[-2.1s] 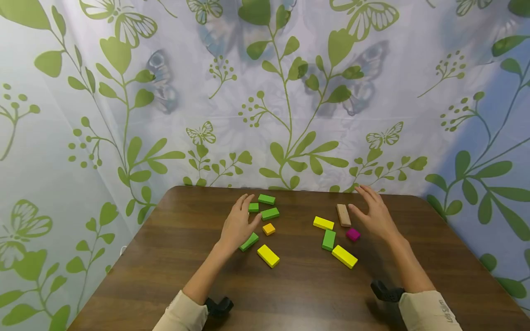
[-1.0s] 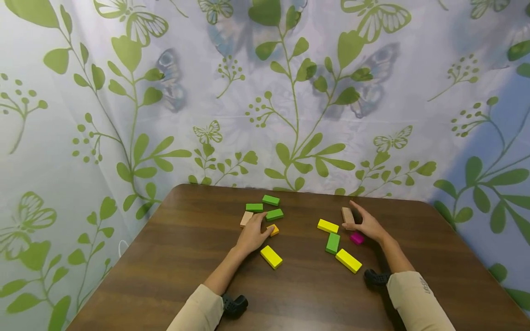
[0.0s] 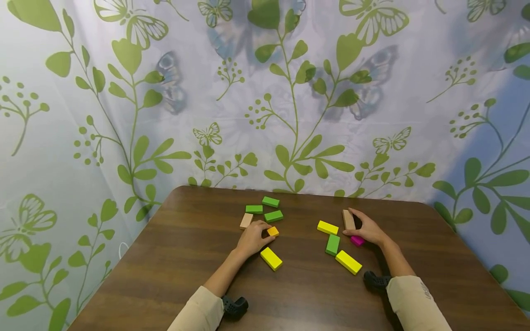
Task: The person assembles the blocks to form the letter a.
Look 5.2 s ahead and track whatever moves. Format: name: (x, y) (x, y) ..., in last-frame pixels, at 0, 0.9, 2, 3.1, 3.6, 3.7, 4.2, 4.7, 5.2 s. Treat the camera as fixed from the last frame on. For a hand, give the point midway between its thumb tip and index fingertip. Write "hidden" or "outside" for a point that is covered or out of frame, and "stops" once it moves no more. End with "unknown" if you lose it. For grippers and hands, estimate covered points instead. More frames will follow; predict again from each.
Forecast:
small orange cube: (272, 232) (294, 237) (291, 249) (297, 244) stops
long plain wooden block: (349, 220) (333, 209) (298, 228) (298, 228) (299, 228) (299, 228) (300, 228) (299, 228) hidden
left hand: (277, 233) (298, 238) (295, 252) (299, 245) (299, 246) (299, 245) (299, 244) (276, 245) (277, 258)
right hand: (351, 220) (335, 210) (298, 229) (303, 223) (302, 231) stops

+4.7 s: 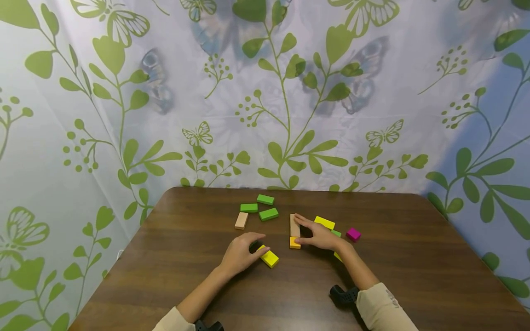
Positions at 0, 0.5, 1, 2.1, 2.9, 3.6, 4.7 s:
yellow block: (268, 257) (268, 255) (285, 266) (296, 256) stops
left hand: (271, 245) (273, 257) (291, 266) (298, 258) stops

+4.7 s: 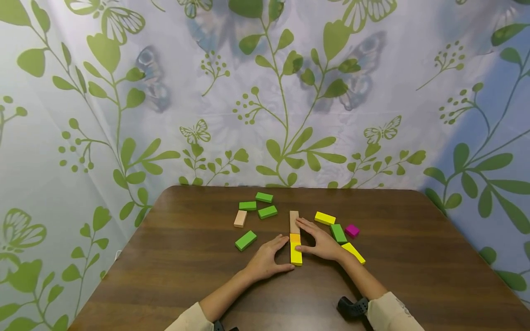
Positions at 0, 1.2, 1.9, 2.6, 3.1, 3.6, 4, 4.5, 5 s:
green block: (267, 211) (267, 211) (267, 211) (267, 211) (267, 211) (267, 211) (267, 211) (269, 212) (280, 212)

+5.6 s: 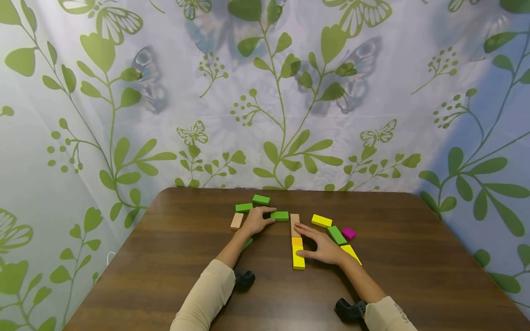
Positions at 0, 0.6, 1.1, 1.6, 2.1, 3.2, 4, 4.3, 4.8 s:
green block: (261, 200) (261, 200) (261, 200) (262, 199) (262, 201) (263, 212) stops
left hand: (279, 215) (281, 214) (277, 203) (265, 196) (262, 199) (262, 213) stops

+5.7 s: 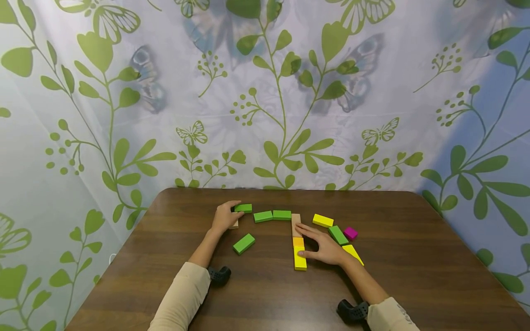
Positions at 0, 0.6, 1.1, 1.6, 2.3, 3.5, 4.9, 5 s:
green block: (243, 208) (242, 210) (269, 224) (282, 240) stops
green block: (243, 244) (243, 244) (243, 244) (243, 244) (243, 244) (245, 243) (262, 244) (262, 243)
left hand: (246, 207) (244, 210) (270, 225) (284, 240) (285, 242) (255, 242) (265, 245) (265, 245)

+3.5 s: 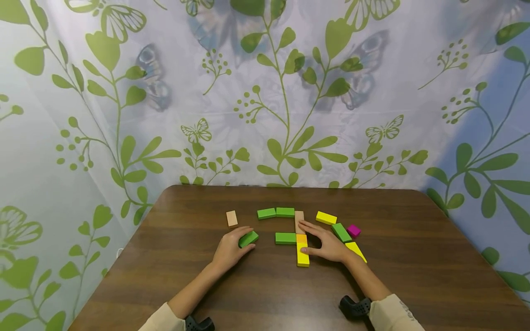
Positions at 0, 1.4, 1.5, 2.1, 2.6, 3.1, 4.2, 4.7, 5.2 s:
green block: (248, 239) (265, 240) stops
short plain wooden block: (232, 219) (232, 219) (232, 219) (232, 219) (232, 219) (232, 219) (234, 235) (245, 256) (248, 260)
left hand: (259, 238) (268, 241) (268, 242) (268, 242) (267, 240) (242, 218) (238, 237) (250, 259) (253, 260)

